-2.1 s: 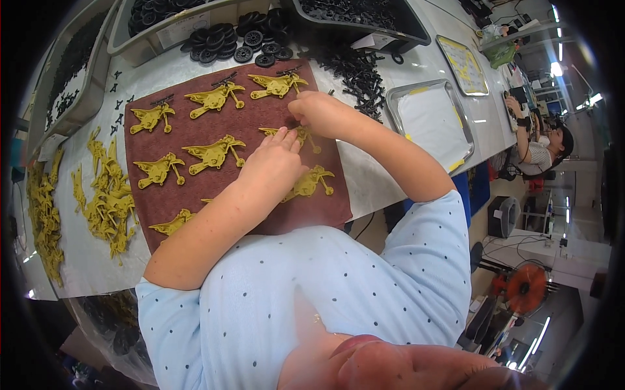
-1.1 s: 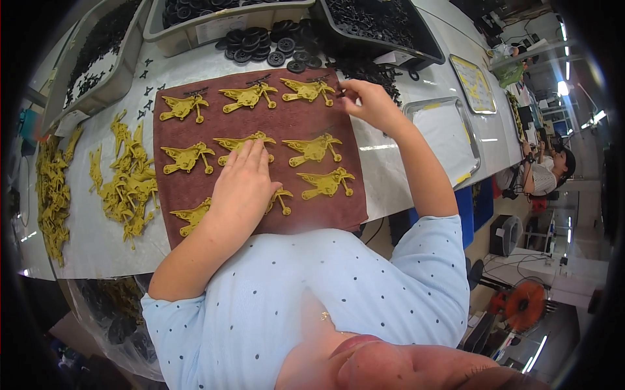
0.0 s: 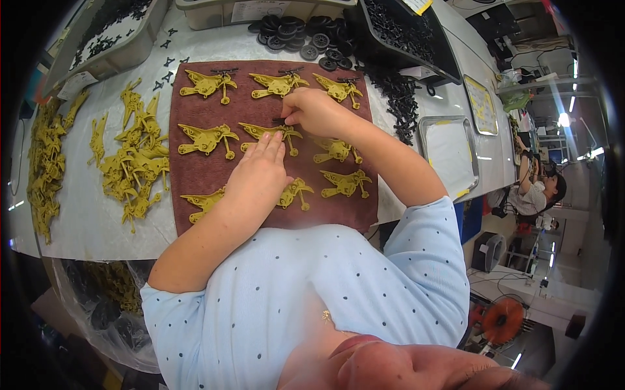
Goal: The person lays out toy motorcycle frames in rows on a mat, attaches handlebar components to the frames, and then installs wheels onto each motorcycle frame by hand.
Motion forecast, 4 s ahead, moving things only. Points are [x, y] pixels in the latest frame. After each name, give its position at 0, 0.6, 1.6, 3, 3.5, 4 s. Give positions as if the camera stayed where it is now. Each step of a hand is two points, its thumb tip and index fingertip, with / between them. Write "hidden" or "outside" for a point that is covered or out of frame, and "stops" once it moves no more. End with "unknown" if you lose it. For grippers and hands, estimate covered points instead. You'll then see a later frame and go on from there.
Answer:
black toy handlebar: hidden hidden hidden [405, 128] [306, 105] [221, 112]
left hand: [288, 179]/[280, 143] [287, 177]/[279, 143] [286, 173]/[279, 142] [217, 171]/[205, 138] [220, 169]/[210, 141] [235, 171]/[220, 138]
right hand: [289, 122]/[288, 116] [284, 122]/[286, 117] [283, 122]/[287, 115] [400, 127]/[407, 124] [320, 93]/[308, 95] [236, 113]/[232, 103]

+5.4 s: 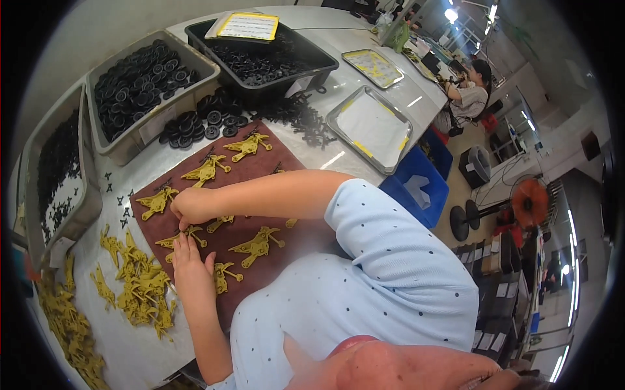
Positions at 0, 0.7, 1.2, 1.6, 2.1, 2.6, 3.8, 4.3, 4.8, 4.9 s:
black toy handlebar: hidden hidden hidden [318, 149] [309, 172] [317, 185] [306, 198] stops
black toy handlebar: hidden hidden hidden hidden hidden hidden hidden [313, 155] [255, 228] [255, 228]
left hand: [209, 254]/[188, 236] [197, 250]/[181, 232] [191, 236]/[177, 219] [278, 250]/[279, 226] [302, 225]/[300, 200] [301, 228]/[301, 210] [313, 242]/[306, 219] [283, 273]/[270, 244] [278, 274]/[263, 249] [277, 274]/[263, 249]
right hand: [186, 229]/[186, 217] [306, 148]/[306, 148] [301, 129]/[300, 127] [315, 155]/[308, 150] [312, 174]/[306, 171] [316, 179]/[308, 177] [318, 160]/[313, 156] [310, 162]/[305, 155] [263, 223]/[259, 221] [264, 221]/[260, 220]

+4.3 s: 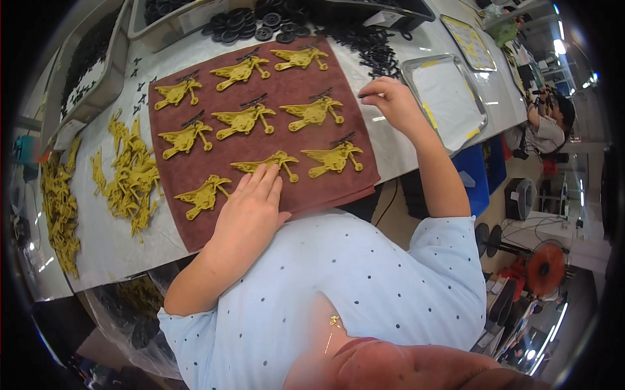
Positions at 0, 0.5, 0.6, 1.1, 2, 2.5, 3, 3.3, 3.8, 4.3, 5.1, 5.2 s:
black toy handlebar: [370, 95] [270, 151] [270, 151] [276, 148] stops
black toy handlebar: hidden hidden hidden hidden [266, 115] [207, 177] stops
black toy wheel: hidden hidden hidden hidden hidden hidden hidden hidden [282, 38] [282, 38] [303, 28] [312, 47]
black toy wheel: hidden hidden hidden hidden hidden hidden hidden hidden hidden hidden [232, 24] [246, 30]
left hand: [283, 213]/[280, 176] [277, 211]/[272, 177] [277, 211]/[272, 177] [278, 210]/[272, 178] [235, 232]/[222, 195] [233, 230]/[217, 197] unknown
right hand: [365, 103]/[362, 93] [283, 149]/[280, 145] [286, 148]/[282, 145] [303, 124]/[293, 118] [278, 119]/[266, 110] [219, 173]/[218, 167] [220, 170]/[221, 167] [225, 170]/[219, 168] [223, 179]/[220, 171] [291, 68]/[288, 61] [309, 28]/[309, 25] [321, 44]/[319, 43]

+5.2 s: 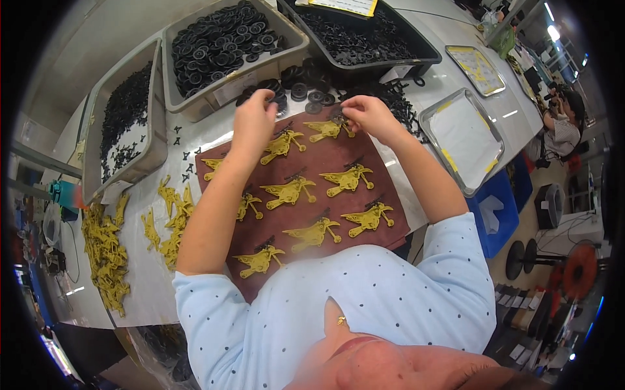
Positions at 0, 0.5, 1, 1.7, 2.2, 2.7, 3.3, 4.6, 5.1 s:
black toy wheel: [338, 115] [350, 134] stops
black toy wheel: [276, 103] [312, 135] [311, 137] [311, 138] [311, 137] [314, 137] stops
black toy wheel: hidden hidden hidden hidden hidden [332, 91] [337, 99] [300, 145] [301, 147]
black toy wheel: [313, 108] [313, 108] [313, 108] [313, 108] [313, 108] [313, 108] [314, 107] [269, 164] [266, 165]
left hand: [274, 106]/[273, 99] [308, 137]/[308, 128] [312, 149]/[308, 129] [314, 148]/[307, 133] [313, 146]/[306, 129] [318, 147]/[309, 129] [315, 117]/[306, 111] [273, 173]/[268, 154] [269, 149]/[267, 135]
right hand: [345, 110]/[343, 108] [355, 131]/[355, 128] [356, 131]/[357, 126] [354, 127]/[356, 121] [329, 102]/[329, 101] [338, 89]/[336, 83] [343, 95]/[344, 87] [302, 138]/[303, 133] [315, 100]/[319, 96]

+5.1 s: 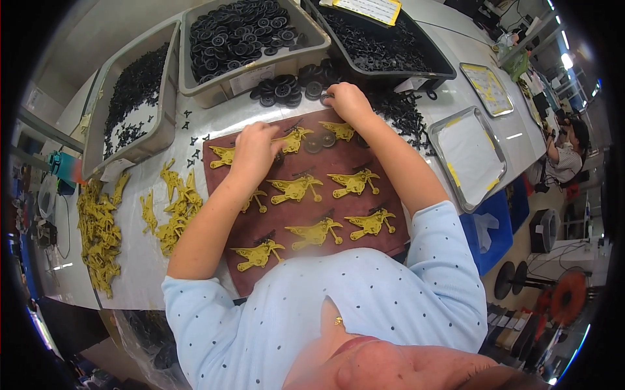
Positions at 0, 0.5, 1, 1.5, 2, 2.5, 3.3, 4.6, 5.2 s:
black toy wheel: [327, 98] [295, 113] [246, 165] stops
black toy wheel: hidden [281, 95] [213, 157] [216, 163] [213, 165] [215, 169] hidden [213, 173] [213, 173]
black toy wheel: hidden hidden hidden hidden hidden hidden [273, 106] [261, 206] [260, 209]
left hand: [278, 143]/[278, 130] [276, 92]/[276, 87] [209, 154]/[209, 145] [212, 166]/[212, 155] [221, 174]/[209, 155] [222, 173]/[211, 161] [252, 94]/[255, 89] [228, 215]/[223, 203] [205, 229]/[199, 212]
right hand: [329, 101]/[332, 97] [301, 112]/[302, 105] [254, 159]/[255, 154] [258, 158]/[257, 151] [262, 155]/[260, 152] [264, 122]/[266, 118] [279, 106]/[278, 101] [271, 199]/[268, 194] [294, 119]/[295, 114]

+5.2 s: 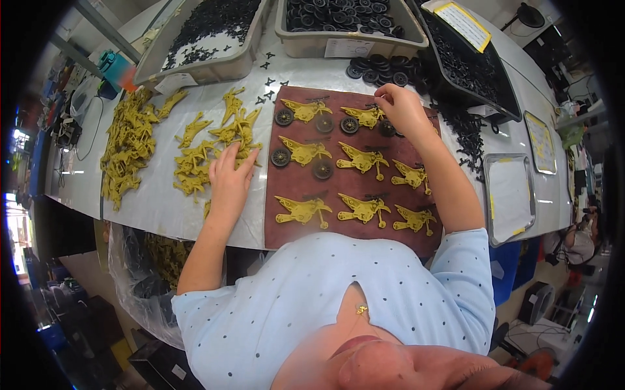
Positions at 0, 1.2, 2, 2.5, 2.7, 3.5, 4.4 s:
black toy wheel: [381, 98] [383, 170] [379, 177] [379, 177] [379, 177] [379, 177] hidden
black toy wheel: hidden [357, 65] [338, 164] stops
black toy wheel: hidden hidden hidden [390, 81] [383, 78] [428, 193] [427, 188]
black toy wheel: hidden hidden hidden hidden hidden [366, 61] [395, 185]
left hand: [251, 170]/[252, 151] [347, 75]/[346, 67] [336, 176]/[338, 154] [327, 181]/[333, 153] [328, 179]/[332, 151] [362, 63]/[356, 63] [396, 184]/[399, 178]
right hand: [378, 99]/[379, 95] [390, 167]/[388, 161] [398, 144]/[400, 139] [392, 85]/[389, 78] [385, 85]/[383, 82] [437, 192]/[433, 188] [435, 186]/[435, 182]

